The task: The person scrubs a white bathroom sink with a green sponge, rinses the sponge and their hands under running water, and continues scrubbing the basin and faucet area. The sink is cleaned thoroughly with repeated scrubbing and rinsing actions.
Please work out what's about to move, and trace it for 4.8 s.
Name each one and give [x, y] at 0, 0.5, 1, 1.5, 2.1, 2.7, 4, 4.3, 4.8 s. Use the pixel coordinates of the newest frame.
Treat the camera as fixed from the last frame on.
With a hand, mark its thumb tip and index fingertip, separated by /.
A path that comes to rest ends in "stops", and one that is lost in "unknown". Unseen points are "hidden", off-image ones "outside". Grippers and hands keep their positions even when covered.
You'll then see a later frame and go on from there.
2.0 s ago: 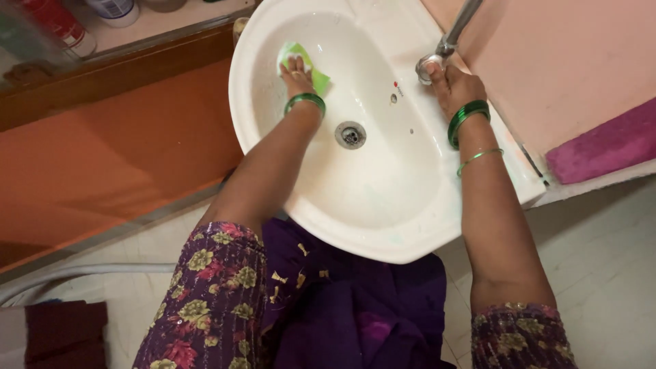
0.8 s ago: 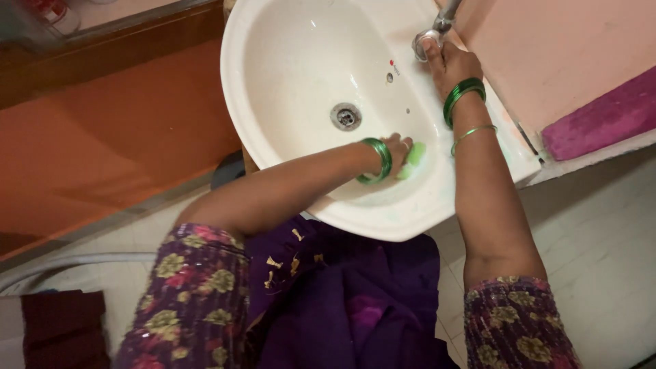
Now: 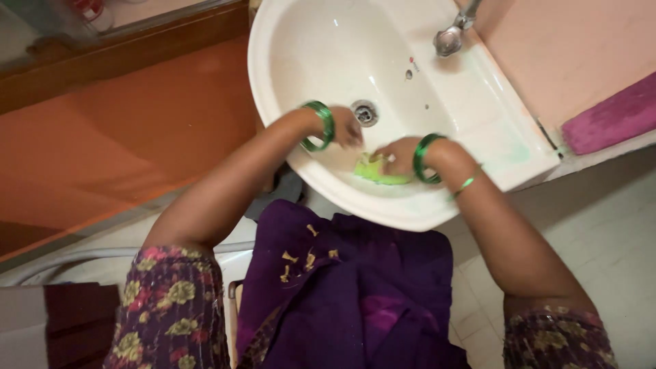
green sponge: [379, 170] [344, 183] [357, 191] [470, 99] [472, 146] [479, 125] [387, 177] [408, 110] [373, 28]
left hand: [355, 146]/[360, 143] [296, 99]/[281, 69] [292, 93]/[273, 59] [290, 88]/[274, 55] [278, 78]/[276, 42] [279, 78]/[278, 40] [274, 66]/[281, 35] [277, 64]/[283, 33] [281, 65]/[284, 18]
right hand: [385, 173]/[374, 156] [366, 198]/[351, 192] [383, 208]/[363, 197] [469, 124]/[461, 99] [471, 178]/[462, 145] [480, 156]/[479, 124] [400, 184]/[393, 181] [411, 130]/[407, 119] [378, 48]/[376, 39]

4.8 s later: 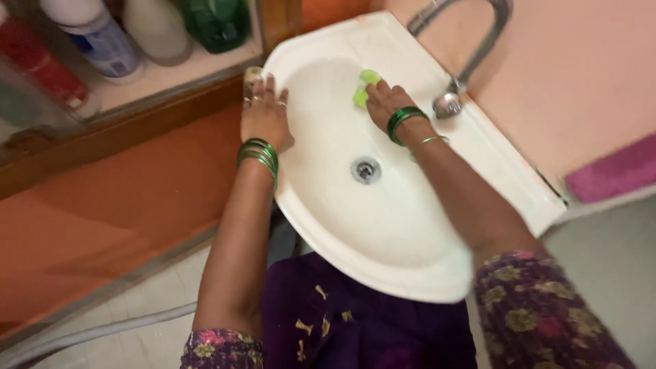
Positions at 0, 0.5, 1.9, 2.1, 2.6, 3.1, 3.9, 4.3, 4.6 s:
green sponge: [367, 89] [318, 181] [405, 88] [416, 65] [314, 67] [397, 52] [393, 32] [442, 70] [393, 53]
left hand: [284, 133]/[284, 89] [287, 127]/[282, 82] [303, 114]/[283, 77] [287, 119]/[282, 76] [286, 119]/[280, 64] [286, 117]/[281, 67] [287, 112]/[284, 69] [290, 114]/[283, 66] [291, 120]/[280, 68]
right hand: [374, 107]/[370, 97] [340, 195]/[313, 169] [388, 82]/[399, 77] [400, 63]/[410, 58] [328, 83]/[313, 56] [375, 78]/[390, 60] [351, 73]/[377, 27] [375, 72]/[416, 68] [350, 87]/[371, 46]

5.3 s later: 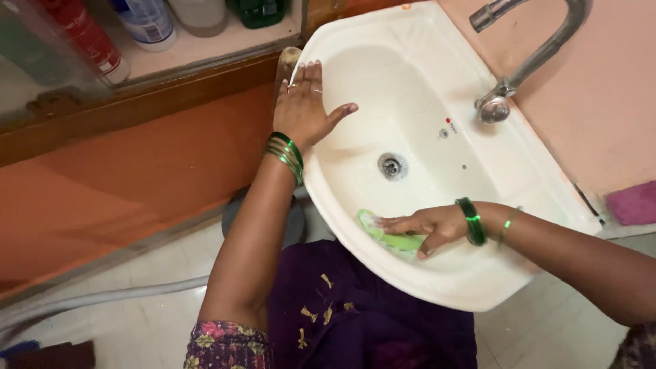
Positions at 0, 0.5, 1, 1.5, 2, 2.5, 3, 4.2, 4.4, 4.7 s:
green sponge: [394, 236] [366, 135] [365, 122] [347, 131] [341, 101] [355, 84] [348, 199] [379, 215] [427, 243] [417, 234]
left hand: [357, 106]/[314, 61] [350, 106]/[313, 65] [347, 111]/[315, 66] [312, 100]/[316, 64] [345, 94]/[308, 58] [343, 94]/[308, 56] [344, 102]/[312, 59] [349, 129]/[320, 87] [354, 140]/[321, 106] [378, 165]/[346, 122]
right hand: [419, 261]/[374, 225] [367, 161]/[336, 140] [374, 162]/[348, 130] [369, 153]/[334, 128] [350, 139]/[323, 117] [354, 121]/[335, 97] [374, 211]/[347, 194] [381, 223]/[370, 196] [430, 249]/[410, 229] [415, 241]/[405, 221]

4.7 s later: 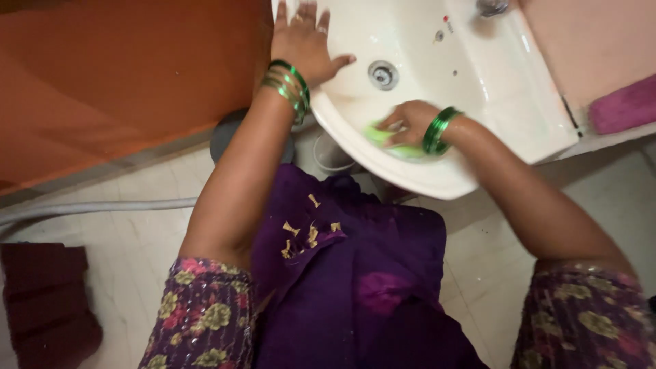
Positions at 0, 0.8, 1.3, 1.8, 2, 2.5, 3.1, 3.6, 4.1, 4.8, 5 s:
green sponge: [392, 140] [427, 116] [398, 15] outside outside [458, 48] [479, 40] [444, 134] [395, 104] [333, 100] [319, 98]
left hand: [355, 59]/[323, 10] [368, 131]/[339, 125] [350, 120]/[338, 108] [314, 67]/[309, 68] [316, 68]/[311, 68] [317, 75]/[309, 69] [319, 76]/[308, 68] [315, 74]/[306, 67] [307, 66]/[306, 68] [349, 24]/outside [309, 6]/outside
right hand: [389, 147]/[381, 129] [441, 113]/[430, 116] [403, 47]/[399, 26] [385, 20]/[375, 7] [396, 14]/outside [433, 95]/[456, 60] [457, 76]/[484, 50] [432, 160]/[446, 147] [405, 128]/[387, 113] [348, 129]/[334, 104] [348, 121]/[320, 97]

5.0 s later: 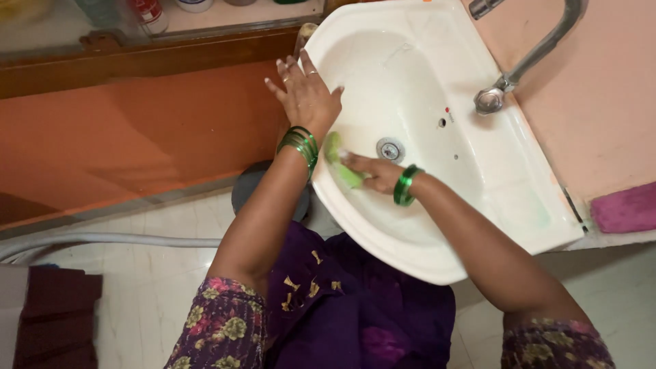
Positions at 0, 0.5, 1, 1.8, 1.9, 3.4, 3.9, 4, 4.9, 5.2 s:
green sponge: [342, 162] [336, 148] [346, 130] [360, 117] [373, 130] [388, 148] [344, 149] [360, 191] [370, 185] [417, 203]
left hand: [339, 90]/[297, 53] [324, 90]/[302, 52] [328, 92]/[303, 53] [332, 82]/[304, 53] [333, 82]/[304, 54] [324, 89]/[314, 57] [322, 86]/[314, 56] [323, 88]/[313, 58] [320, 83]/[312, 53] [321, 83]/[312, 53]
right hand: [367, 184]/[343, 160] [337, 164]/[332, 132] [356, 162]/[340, 130] [374, 152]/[357, 122] [381, 162]/[376, 148] [381, 138]/[365, 122] [365, 173]/[349, 159] [389, 201]/[369, 197] [407, 210]/[381, 193] [437, 214]/[427, 213]

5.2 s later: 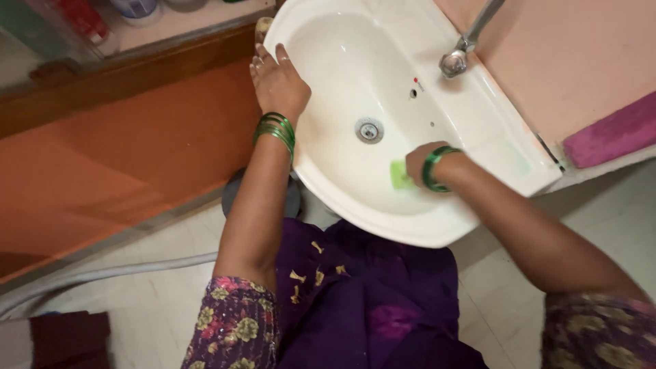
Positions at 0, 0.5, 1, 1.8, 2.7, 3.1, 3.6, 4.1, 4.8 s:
green sponge: [403, 174] [374, 158] [350, 123] [329, 116] [373, 129] [342, 131] [329, 139] [327, 132] [347, 170]
left hand: [289, 73]/[274, 44] [286, 76]/[271, 44] [288, 69]/[273, 40] [291, 67]/[272, 39] [285, 71]/[273, 43] [280, 72]/[268, 44] [281, 72]/[268, 41] [280, 71]/[268, 41] [283, 57]/[254, 24]
right hand: [423, 180]/[414, 181] [392, 175]/[377, 169] [353, 161]/[325, 144] [339, 140]/[317, 122] [366, 164]/[365, 158] [366, 148]/[353, 143] [349, 147]/[336, 140] [348, 149]/[330, 134] [352, 167]/[339, 165]

